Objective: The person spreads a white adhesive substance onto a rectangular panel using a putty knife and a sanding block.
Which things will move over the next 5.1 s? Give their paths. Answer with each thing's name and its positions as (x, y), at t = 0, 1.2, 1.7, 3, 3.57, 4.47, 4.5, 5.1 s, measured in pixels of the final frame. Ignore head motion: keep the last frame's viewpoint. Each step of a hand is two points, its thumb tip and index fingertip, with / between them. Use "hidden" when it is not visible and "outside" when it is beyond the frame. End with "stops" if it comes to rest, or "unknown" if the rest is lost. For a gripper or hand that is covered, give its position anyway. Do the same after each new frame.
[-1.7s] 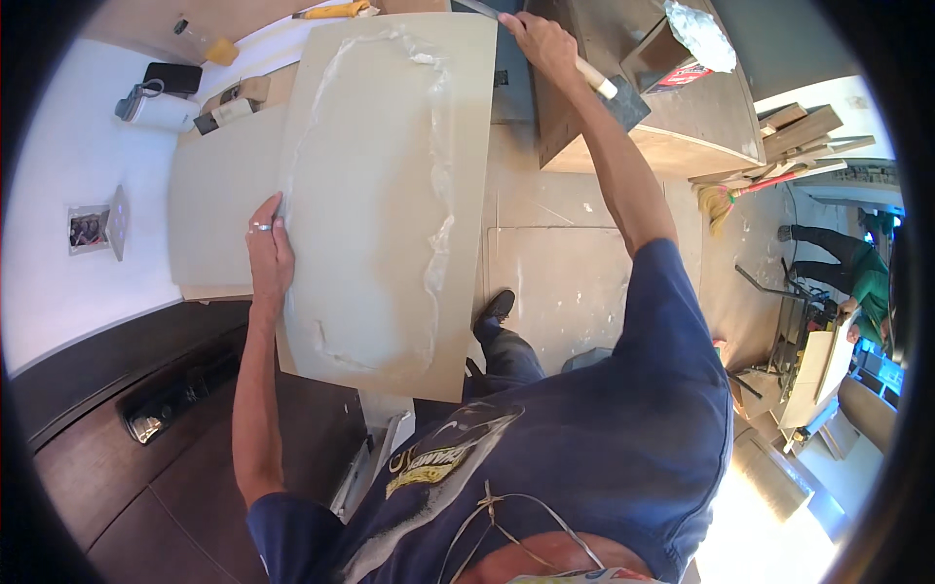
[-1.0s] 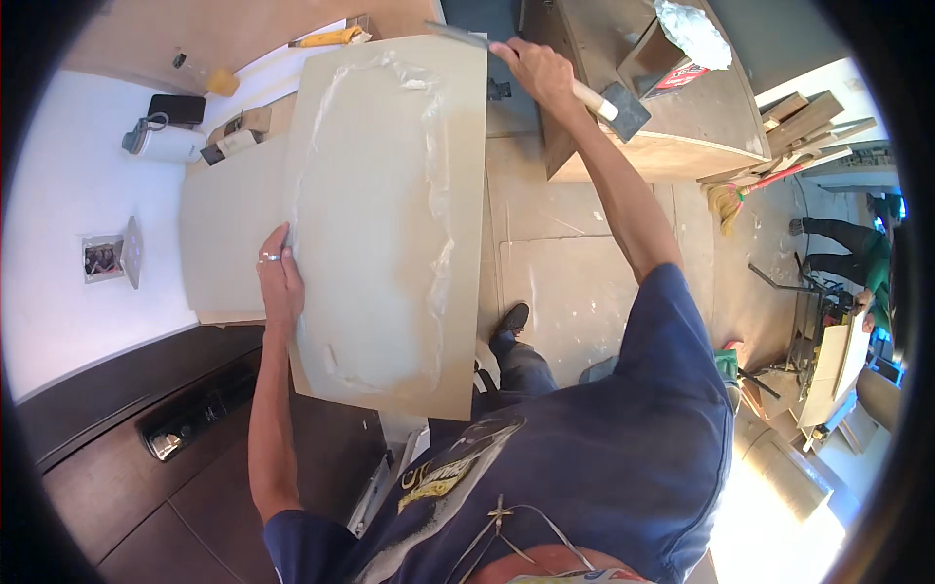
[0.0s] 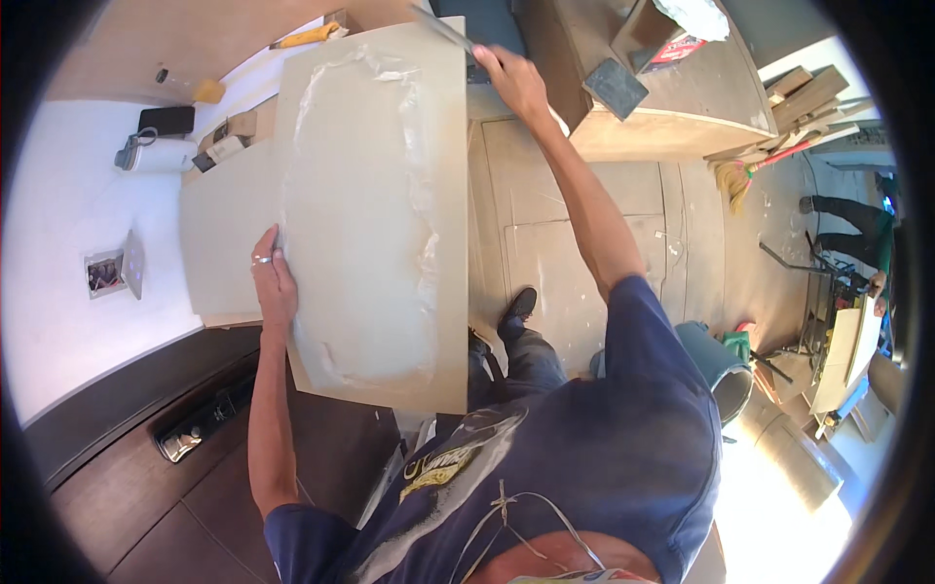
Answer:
metal file with pale handle: (497, 67) (493, 71) (493, 65) (495, 229) (507, 348) (499, 373) (495, 358) (492, 392)
left hand: (274, 254)/(273, 231) (275, 254)/(274, 230) (274, 253)/(274, 230) (281, 238)/(278, 215) (282, 230)/(279, 207) stops
right hand: (475, 55)/(481, 64) (473, 58)/(484, 70) (465, 64)/(482, 72) (488, 220)/(499, 217) (495, 339)/(502, 330) (482, 383)/(495, 364) (481, 367)/(495, 350) (474, 392)/(492, 376)

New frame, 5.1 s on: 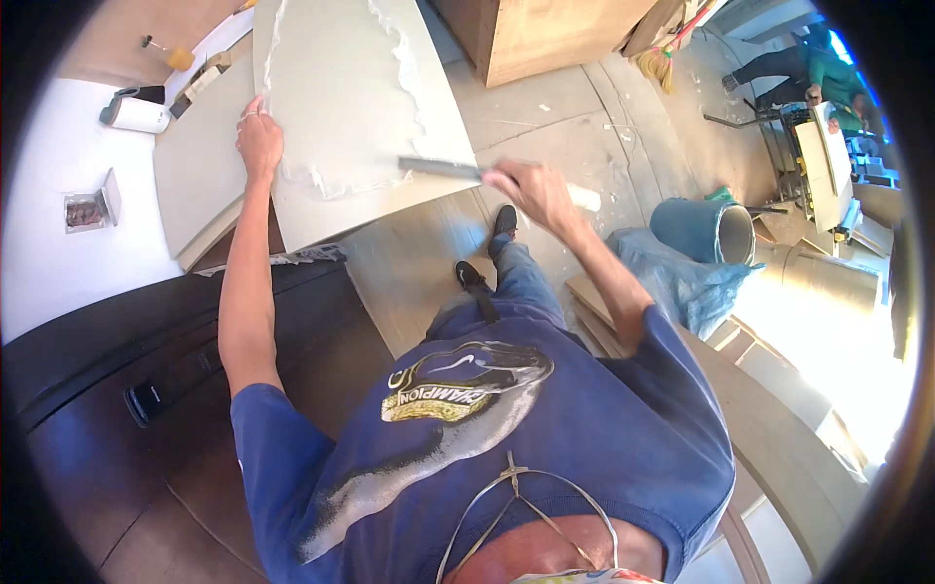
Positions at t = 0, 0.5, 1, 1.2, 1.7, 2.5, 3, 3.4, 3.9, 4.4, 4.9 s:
metal file with pale handle: (501, 180) (508, 175) (512, 190) (517, 162) (535, 146) outside outside stops
dark gray sanding block: outside outside outside outside outside outside outside outside (486, 150) (411, 15) (457, 91)
left hand: (263, 112)/(259, 97) (263, 112)/(260, 98) (264, 110)/(260, 95) (264, 114)/(260, 98) (263, 114)/(261, 97) (249, 141)/(245, 131) (253, 138)/(250, 129) (256, 129)/(255, 115) (268, 87)/(254, 79) (286, 76)/(269, 70) (283, 82)/(268, 77)
right hand: (482, 174)/(495, 174) (485, 172)/(501, 170) (494, 188)/(508, 181) (503, 174)/(514, 178) (523, 141)/(522, 143) outside outside (490, 13)/outside (463, 189)/(470, 129) (391, 26)/outside (430, 118)/(445, 73)

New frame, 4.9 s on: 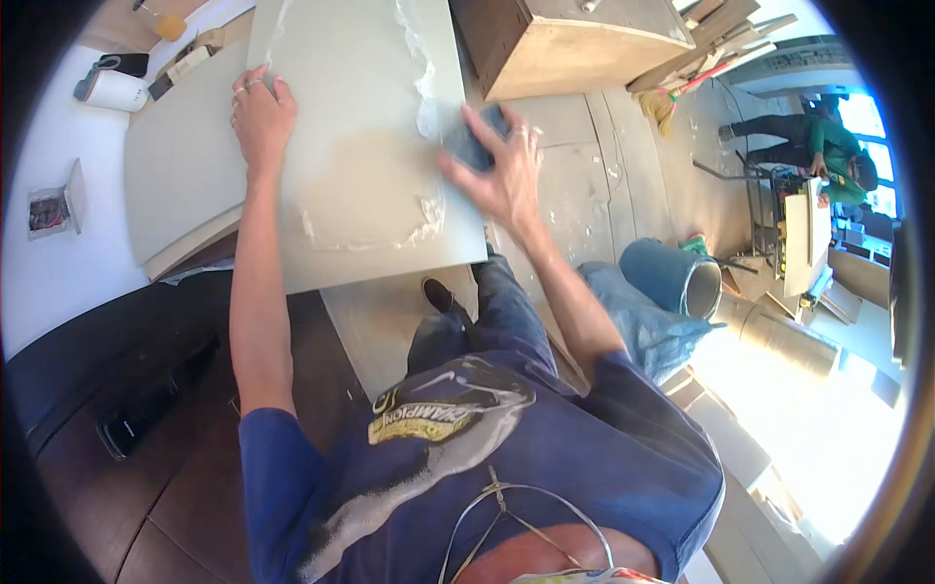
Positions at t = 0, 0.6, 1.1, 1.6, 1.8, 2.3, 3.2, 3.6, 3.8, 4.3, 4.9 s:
dark gray sanding block: (476, 142) (474, 153) (451, 0) outside outside (451, 32) (475, 204) (467, 169) (488, 171) (467, 104) outside
right hand: (440, 166)/(467, 115) (441, 178)/(464, 121) (418, 24)/outside outside outside outside (435, 228)/(462, 172) (434, 193)/(465, 140) (443, 188)/(475, 137) (430, 133)/(462, 85) outside

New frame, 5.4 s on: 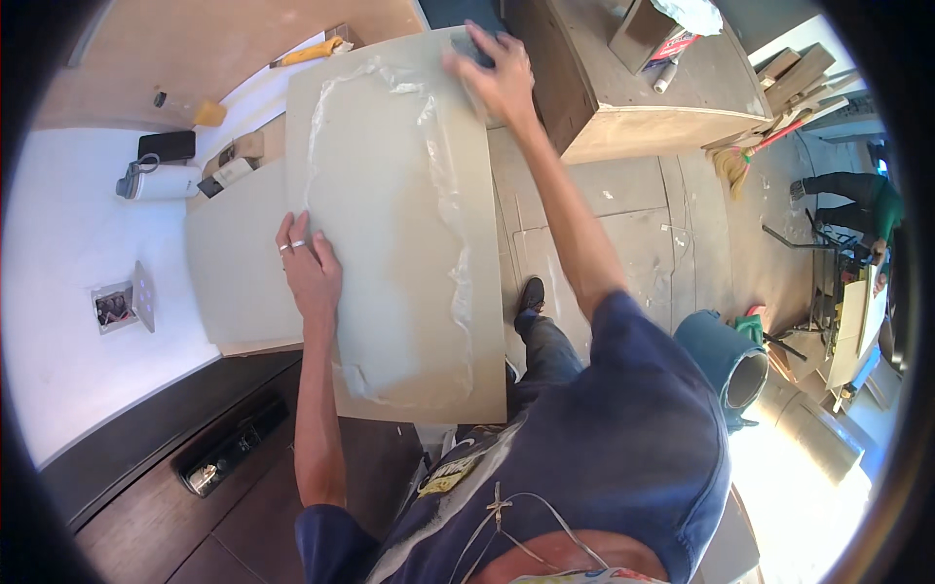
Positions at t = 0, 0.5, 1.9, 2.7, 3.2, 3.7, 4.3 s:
dark gray sanding block: (478, 55) (473, 14) (500, 407) (495, 421) (493, 403) (499, 312) (551, 28)
left hand: (316, 234)/(304, 213) (317, 231)/(305, 210) (322, 217)/(309, 203) (322, 207)/(306, 188) (324, 210)/(309, 191) (322, 219)/(308, 201) (316, 232)/(305, 210)
right hand: (447, 65)/(474, 30) (447, 29)/(473, 0) (477, 385)/(507, 341) (473, 389)/(506, 348) (474, 372)/(511, 328) (477, 297)/(506, 246) (532, 38)/(549, 13)

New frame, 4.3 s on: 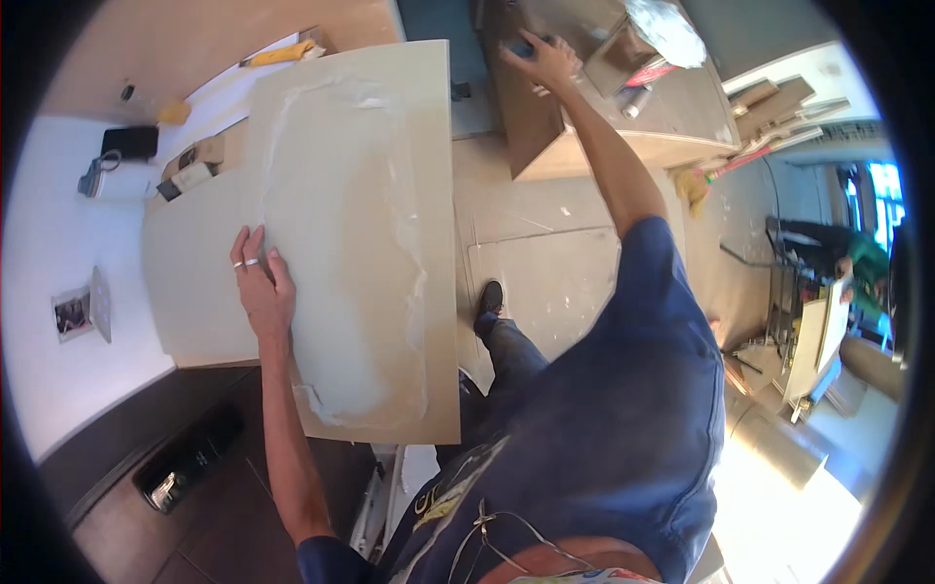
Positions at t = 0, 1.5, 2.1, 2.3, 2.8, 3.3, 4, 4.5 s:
dark gray sanding block: (526, 48) (573, 96) stops
left hand: (272, 250)/(262, 227) (267, 250)/(255, 228) (277, 229)/(265, 209) (277, 232)/(264, 213) (295, 231)/(283, 211) (273, 229)/(261, 209) (257, 238)/(247, 218) (259, 243)/(249, 223)
right hand: (505, 57)/(525, 31) (428, 191)/(449, 154) (462, 417)/(464, 385) (468, 367)/(468, 333) (539, 385)/(545, 372) (515, 400)/(512, 384) (511, 443)/(492, 440) (567, 349)/(560, 340)

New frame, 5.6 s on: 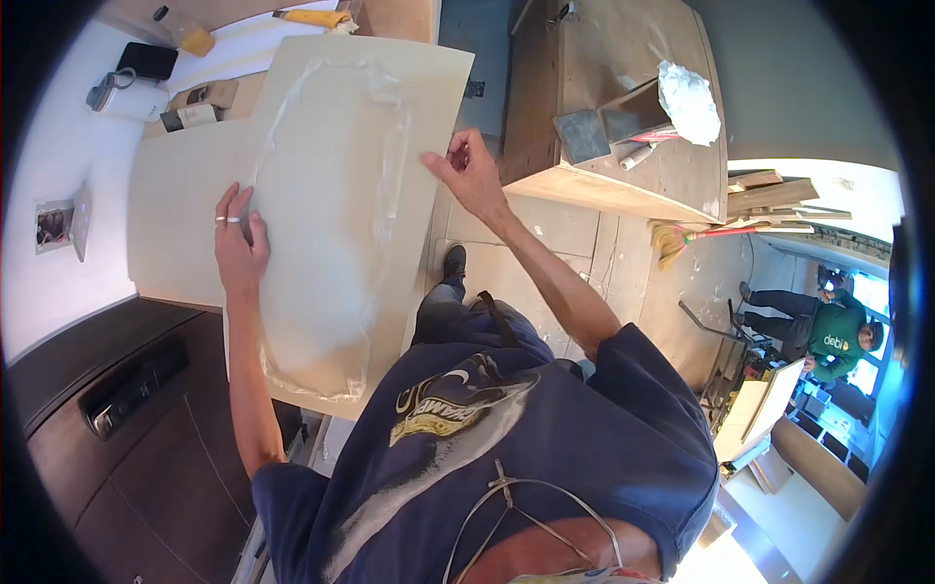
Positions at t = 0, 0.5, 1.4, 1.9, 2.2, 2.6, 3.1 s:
white cloth rag: (688, 102) (688, 102) (688, 102) (689, 96) (708, 87) (720, 139) (733, 186)
left hand: (250, 216)/(248, 191) (252, 214)/(250, 188) (248, 213)/(246, 187) (241, 211)/(235, 185) (215, 191)/(204, 166) (657, 126)/(659, 98) (730, 180)/(725, 172)
right hand: (438, 140)/(454, 140) (461, 87)/(462, 111) (584, 191)/(594, 171) (663, 93)/(689, 85) (727, 100)/(724, 95) (754, 172)/(750, 159) (735, 201)/(752, 185)

